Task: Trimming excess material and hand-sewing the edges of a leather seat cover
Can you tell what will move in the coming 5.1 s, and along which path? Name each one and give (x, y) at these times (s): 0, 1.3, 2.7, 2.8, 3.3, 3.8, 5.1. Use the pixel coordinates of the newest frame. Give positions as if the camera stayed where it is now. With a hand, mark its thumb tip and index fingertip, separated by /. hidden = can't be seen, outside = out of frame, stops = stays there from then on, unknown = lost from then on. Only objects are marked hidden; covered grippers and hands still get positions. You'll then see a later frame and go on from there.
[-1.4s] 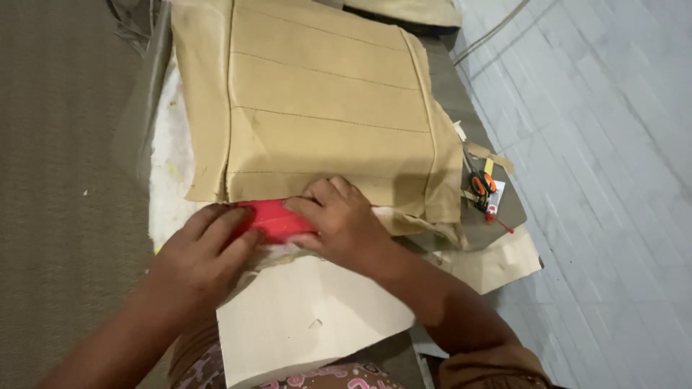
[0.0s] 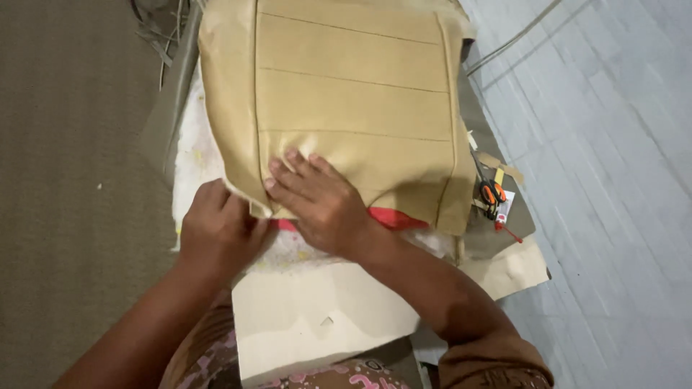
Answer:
left hand: (270, 212)/(250, 206) (361, 216)/(357, 195) (361, 196)/(365, 191) (361, 196)/(365, 191) (358, 194)/(358, 194) (356, 195)/(357, 197) (177, 138)/(139, 131)
right hand: (274, 219)/(265, 185) (376, 231)/(381, 188) (439, 241)/(451, 216) (447, 220)/(446, 222) (385, 195)/(406, 169) (362, 221)/(373, 186) (390, 207)/(407, 210)

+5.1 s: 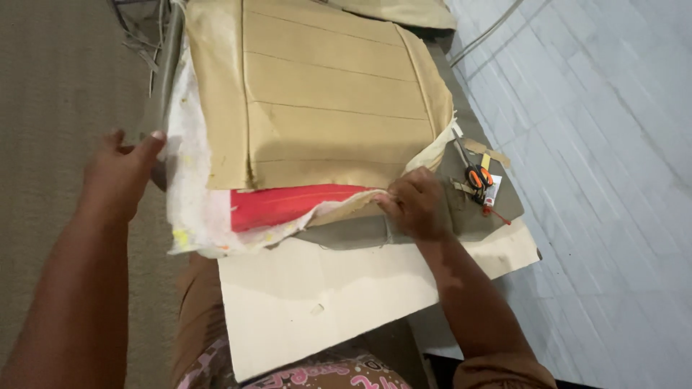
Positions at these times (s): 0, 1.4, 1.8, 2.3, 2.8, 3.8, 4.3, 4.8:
tan leather seat cover: (322, 78) (282, 127) (289, 127) (287, 126) (290, 119) stops
left hand: (162, 135)/(124, 131) (316, 277)/(320, 270) (328, 251)/(333, 249) (343, 241)/(342, 234) (292, 227)/(323, 207) (312, 225)/(299, 206) (350, 205)/(365, 168) (370, 209)/(371, 170)
right hand: (376, 194)/(393, 196) (340, 205)/(334, 198) (352, 227)/(355, 226) (366, 226)/(362, 228) (385, 214)/(379, 221) (351, 203)/(370, 178) (369, 239)/(382, 186) (390, 190)/(393, 183)

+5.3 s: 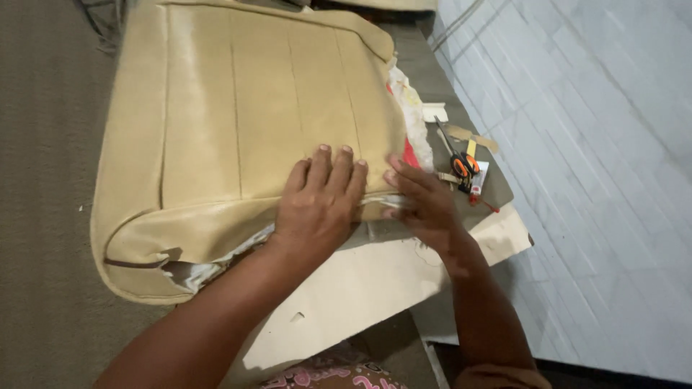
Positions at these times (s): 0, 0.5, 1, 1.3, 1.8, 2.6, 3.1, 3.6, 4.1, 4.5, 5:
tan leather seat cover: (249, 123) (257, 119) (255, 125) (250, 109) (228, 118) (237, 125) (243, 108) (342, 75) (291, 78) (281, 73) (282, 74)
left hand: (360, 187)/(362, 166) (363, 185)/(364, 167) (271, 209)/(297, 193) (275, 203)/(291, 177) (331, 204)/(341, 187) (197, 249)/(185, 191) (227, 206)/(152, 150) (220, 53)/(227, 29) (340, 200)/(340, 183) (319, 186)/(312, 186) (296, 183)/(285, 180)
right hand: (383, 210)/(387, 176) (370, 211)/(373, 181) (373, 192)/(378, 187) (364, 182)/(366, 184) (403, 127)/(419, 113) (428, 189)/(429, 203) (398, 128)/(380, 133) (350, 224)/(350, 214) (342, 218)/(344, 198) (344, 183)/(351, 183) (336, 156)/(337, 150)

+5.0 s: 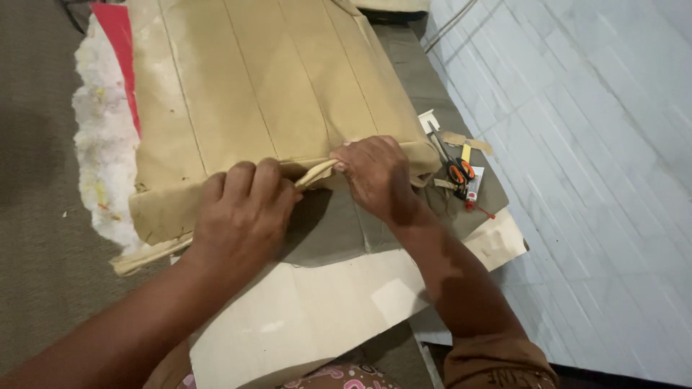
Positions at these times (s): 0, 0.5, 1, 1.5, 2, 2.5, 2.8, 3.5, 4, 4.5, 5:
tan leather seat cover: (276, 81) (270, 80) (274, 80) (266, 89) (268, 92) (270, 91) (270, 89) (270, 94) (267, 89) stops
left hand: (291, 195)/(280, 192) (272, 203)/(270, 190) (258, 210)/(241, 205) (226, 176)/(218, 171) (317, 211)/(314, 175) (363, 188)/(352, 184) (356, 174)/(349, 175) (290, 184)/(289, 175) (290, 199)/(280, 177) (255, 183)/(235, 176) (263, 170)/(237, 172)
right hand: (332, 166)/(334, 159) (288, 191)/(281, 176) (285, 187)/(287, 173) (354, 213)/(358, 176) (374, 188)/(373, 183) (379, 200)/(388, 183) (378, 190)/(387, 172) (372, 170)/(375, 163) (299, 183)/(305, 168) (289, 175)/(294, 160) (274, 189)/(280, 168)

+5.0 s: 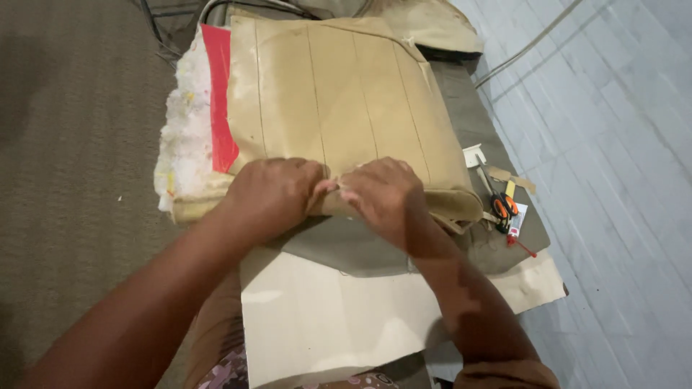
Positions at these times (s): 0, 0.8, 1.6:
left hand: (331, 185)/(306, 184) (357, 182)/(350, 177) (396, 173)/(392, 180)
right hand: (337, 202)/(344, 184) (387, 204)/(391, 183) (427, 195)/(433, 187)

